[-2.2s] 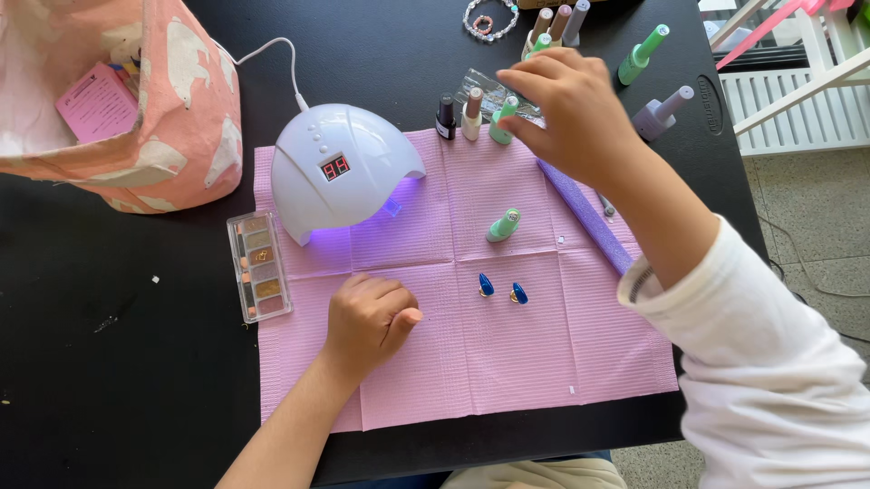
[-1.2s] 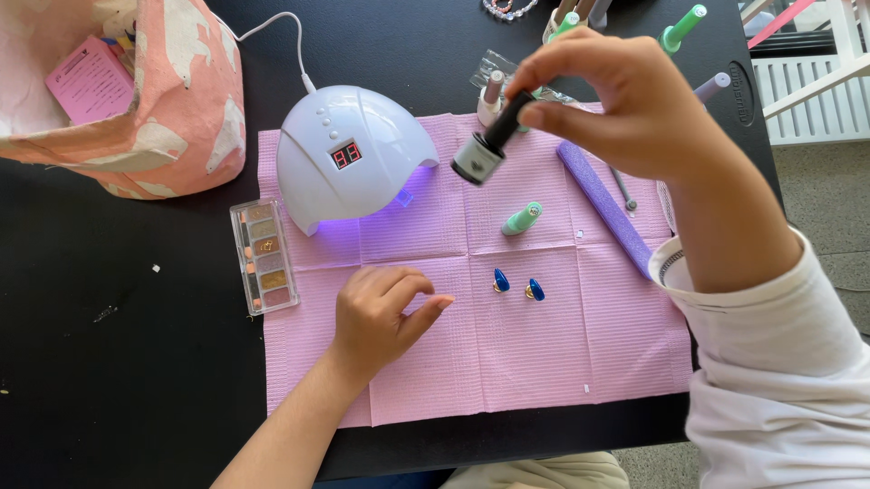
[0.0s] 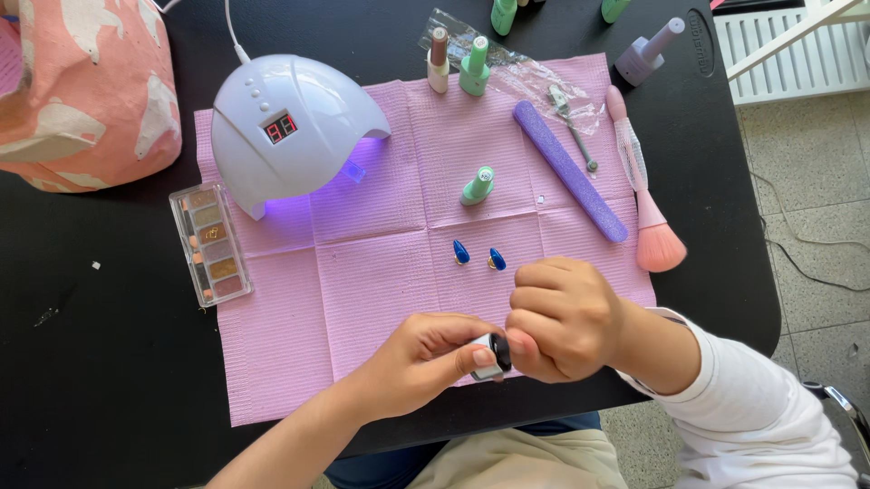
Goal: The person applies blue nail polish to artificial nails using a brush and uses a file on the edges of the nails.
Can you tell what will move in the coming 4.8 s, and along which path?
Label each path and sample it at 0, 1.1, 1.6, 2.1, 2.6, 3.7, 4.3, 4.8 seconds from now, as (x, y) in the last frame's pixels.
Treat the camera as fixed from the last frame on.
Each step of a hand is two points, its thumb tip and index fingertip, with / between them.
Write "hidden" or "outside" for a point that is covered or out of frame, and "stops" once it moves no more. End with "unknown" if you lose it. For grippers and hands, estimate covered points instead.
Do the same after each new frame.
black gel polish bottle with white label: (489, 356) (470, 301) (469, 302) (468, 301) (462, 287) (481, 188) (472, 108) (471, 111)
left hand: (491, 352)/(510, 359) (478, 323)/(480, 287) (476, 323)/(477, 292) (474, 318)/(470, 290) (465, 308)/(458, 274) (445, 299)/(423, 233) (410, 262)/(397, 304) (408, 271)/(410, 287)
right hand: (515, 334)/(535, 334) (503, 301)/(482, 272) (517, 292)/(498, 263) (481, 323)/(500, 281) (500, 305)/(487, 250) (529, 195)/(521, 167) (477, 91)/(479, 55) (437, 56)/(437, 44)

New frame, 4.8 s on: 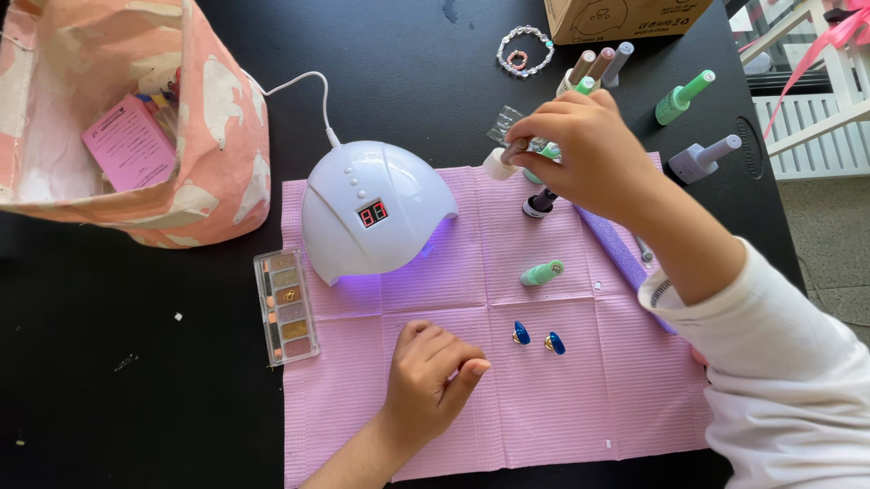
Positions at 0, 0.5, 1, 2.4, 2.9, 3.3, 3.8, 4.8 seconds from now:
white nail polish bottle: (499, 164) (454, 343) (462, 365) (489, 375) (492, 375) (498, 378) (499, 377) (479, 324)
rose-brown polish cap with brush: (515, 148) (469, 316) (475, 351) (532, 352) (556, 352) (573, 360) (583, 357) (625, 299)
left hand: (484, 362)/(478, 371) (481, 357)/(473, 321) (439, 336)/(490, 357) (488, 380)/(497, 401) (488, 385)/(504, 395) (504, 399)/(518, 383) (507, 398)/(521, 366) (481, 341)/(488, 307)
right hand: (511, 157)/(512, 147) (463, 306)/(496, 310) (457, 307)/(505, 350) (526, 373)/(524, 337) (549, 367)/(545, 347) (564, 376)/(561, 360) (566, 372)/(569, 357) (630, 304)/(611, 291)

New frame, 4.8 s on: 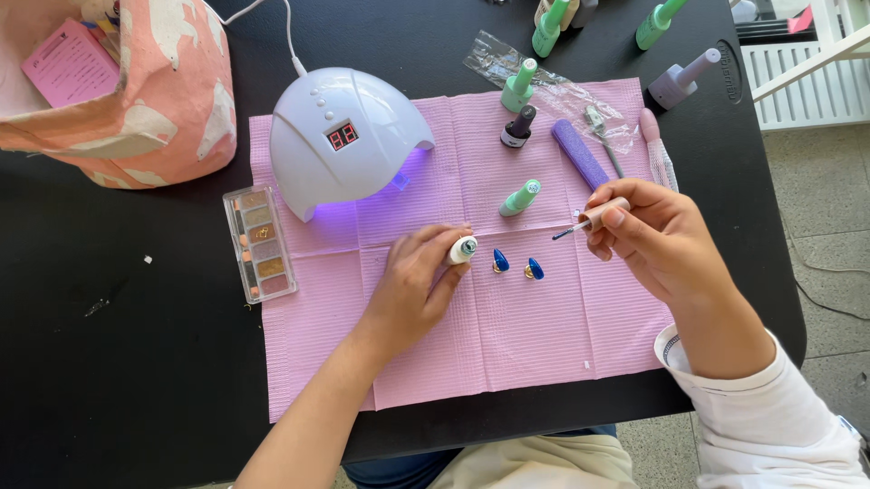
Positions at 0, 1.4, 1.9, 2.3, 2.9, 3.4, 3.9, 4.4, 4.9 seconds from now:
rose-brown polish cap with brush: (605, 212) (591, 222) (602, 263) (599, 294) (592, 302) (603, 302) (598, 303) (593, 300) (601, 298)
blue artificial nail on gold stand: (500, 259) (505, 264) (523, 303) (531, 300) (527, 297) (526, 296) (530, 299) stops
left hand: (463, 266)/(469, 232) (500, 278)/(496, 265) (504, 305)/(519, 295) (519, 313)/(518, 307) stops
right hand: (610, 215)/(592, 207) (601, 219)/(582, 208) (606, 264)/(596, 249) (597, 304)/(589, 287) (585, 313)/(583, 295) (594, 311)/(595, 293) (590, 313)/(588, 296) (584, 310)/(584, 292) (595, 306)/(590, 292)

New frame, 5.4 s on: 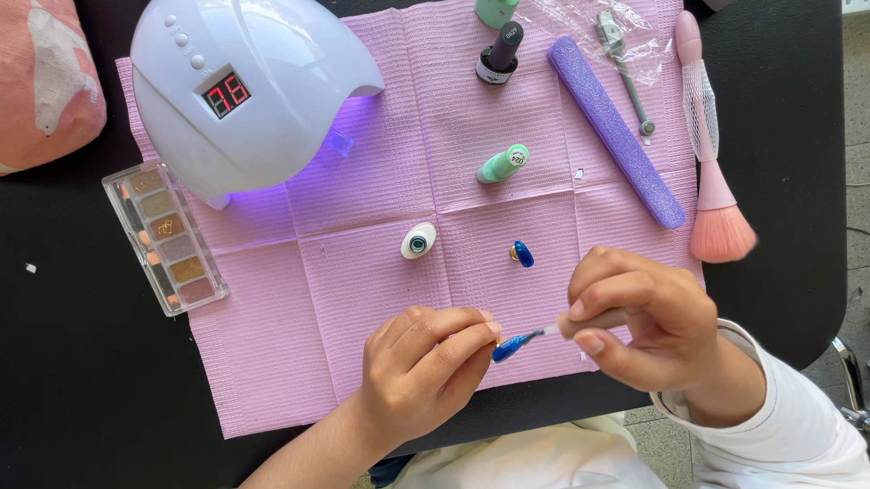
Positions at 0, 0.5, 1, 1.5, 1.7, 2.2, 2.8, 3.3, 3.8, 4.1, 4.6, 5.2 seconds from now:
rose-brown polish cap with brush: (593, 321) (649, 281) (442, 254) (418, 249) (403, 240) (412, 253) stops
blue artificial nail on gold stand: (510, 348) (507, 348) (511, 376) (508, 384) (508, 386) (510, 367) (511, 349) stops
grey metal nail magnet wand: (625, 73) (625, 73) (625, 73) (625, 73) (625, 73) (625, 73) (619, 60) (683, 102) (759, 189) (559, 293) (540, 328) (542, 333)
clear plastic wrapper: (601, 27) (601, 27) (601, 27) (601, 27) (601, 27) (601, 27) (601, 27) (626, 50) (604, 71) stops
left hand: (490, 333)/(493, 330) (487, 333)/(489, 331) (489, 358)/(493, 361) (484, 366)/(488, 371) (485, 369)/(491, 371) (500, 357)/(500, 355) (503, 339)/(505, 340) (493, 335)/(504, 336) (497, 343)/(501, 340) (488, 340)/(500, 336) (498, 344)/(499, 339) (486, 338)/(504, 332)
right hand: (580, 337)/(582, 313) (638, 295)/(635, 268) (437, 268)/(422, 246) (416, 256)/(410, 243) (412, 256)/(400, 245) (696, 126)/(709, 96) (625, 111)/(642, 102) (745, 122)/(735, 113) (790, 191)/(777, 182) (598, 291)/(586, 278) (580, 323)/(568, 305) (584, 331)/(576, 312)

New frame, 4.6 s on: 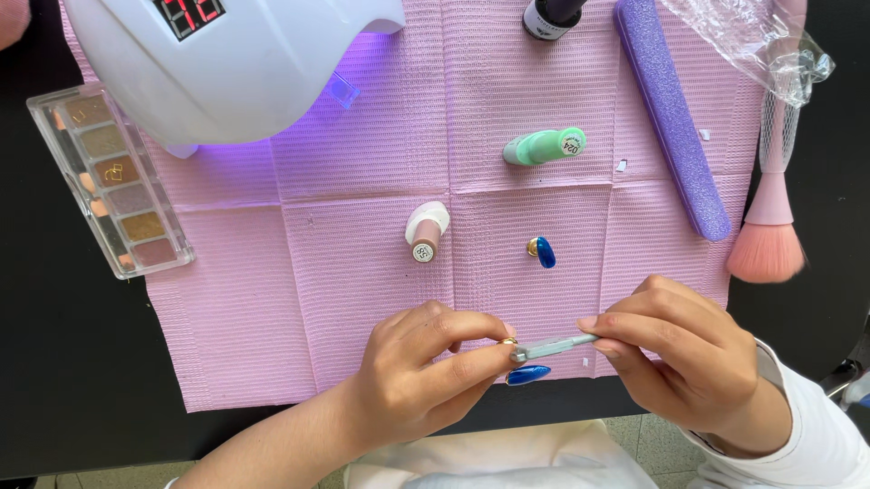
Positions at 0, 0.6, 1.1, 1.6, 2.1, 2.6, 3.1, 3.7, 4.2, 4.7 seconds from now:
blue artificial nail on gold stand: (527, 374) (524, 369) (517, 370) (511, 368) (519, 366) (518, 367) (509, 368) (518, 368) (510, 372) (505, 370)
grey metal nail magnet wand: (560, 345) (561, 350) (559, 355) (562, 362) (561, 342) (556, 351) (560, 356) (657, 204) (626, 203) (615, 194)
left hand: (508, 356)/(512, 353) (497, 349)/(519, 346) (496, 346)/(516, 345) (494, 345)/(514, 344) (500, 347)/(510, 341) (498, 350)/(507, 342) (497, 347)/(512, 342) (492, 349)/(509, 345) (495, 354)/(494, 356) (492, 351)/(488, 356)
right hand: (603, 341)/(592, 319) (607, 350)/(600, 327) (604, 355)/(601, 332) (608, 364)/(606, 339) (603, 347)/(599, 322) (602, 357)/(598, 333) (606, 365)/(602, 338) (697, 210)/(701, 207) (644, 204)/(657, 208) (622, 203)/(641, 213)

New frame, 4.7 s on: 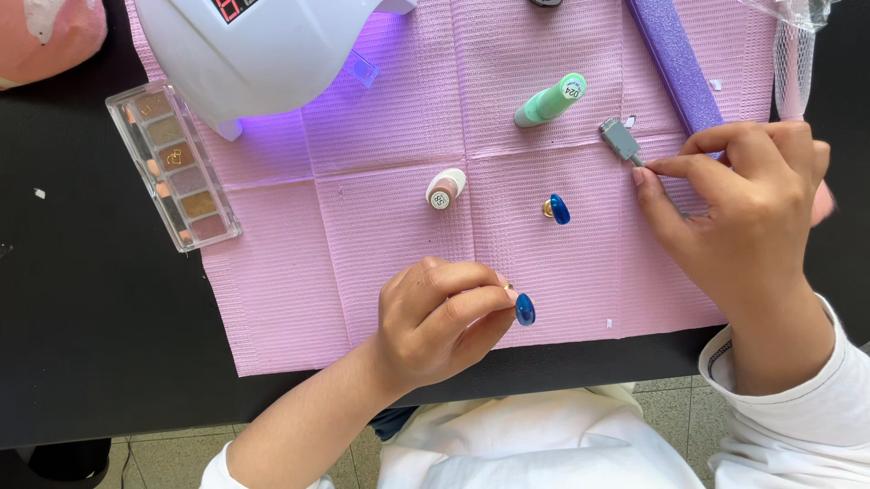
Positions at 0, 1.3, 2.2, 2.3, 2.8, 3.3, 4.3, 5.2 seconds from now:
rose-brown polish cap with brush: (442, 194) (442, 194) (442, 194) (442, 194) (438, 190) (444, 195) (458, 175) (456, 173)
blue artificial nail on gold stand: (525, 310) (521, 299) (512, 274) (494, 281) (407, 253) (420, 247) (419, 218) (423, 219)
left hand: (513, 295)/(508, 296) (511, 286)/(507, 292) (509, 280)/(504, 268) (497, 283)/(487, 280) (428, 255)/(408, 244) (430, 249)/(416, 241) (435, 231)/(423, 212) (438, 230)/(423, 212)
right hand: (639, 161)/(659, 168) (643, 152)/(679, 159) (594, 213)/(604, 214) (564, 225)/(567, 219) (425, 212)/(428, 173) (433, 219)/(429, 187) (451, 198)/(445, 163) (441, 195)/(445, 163)

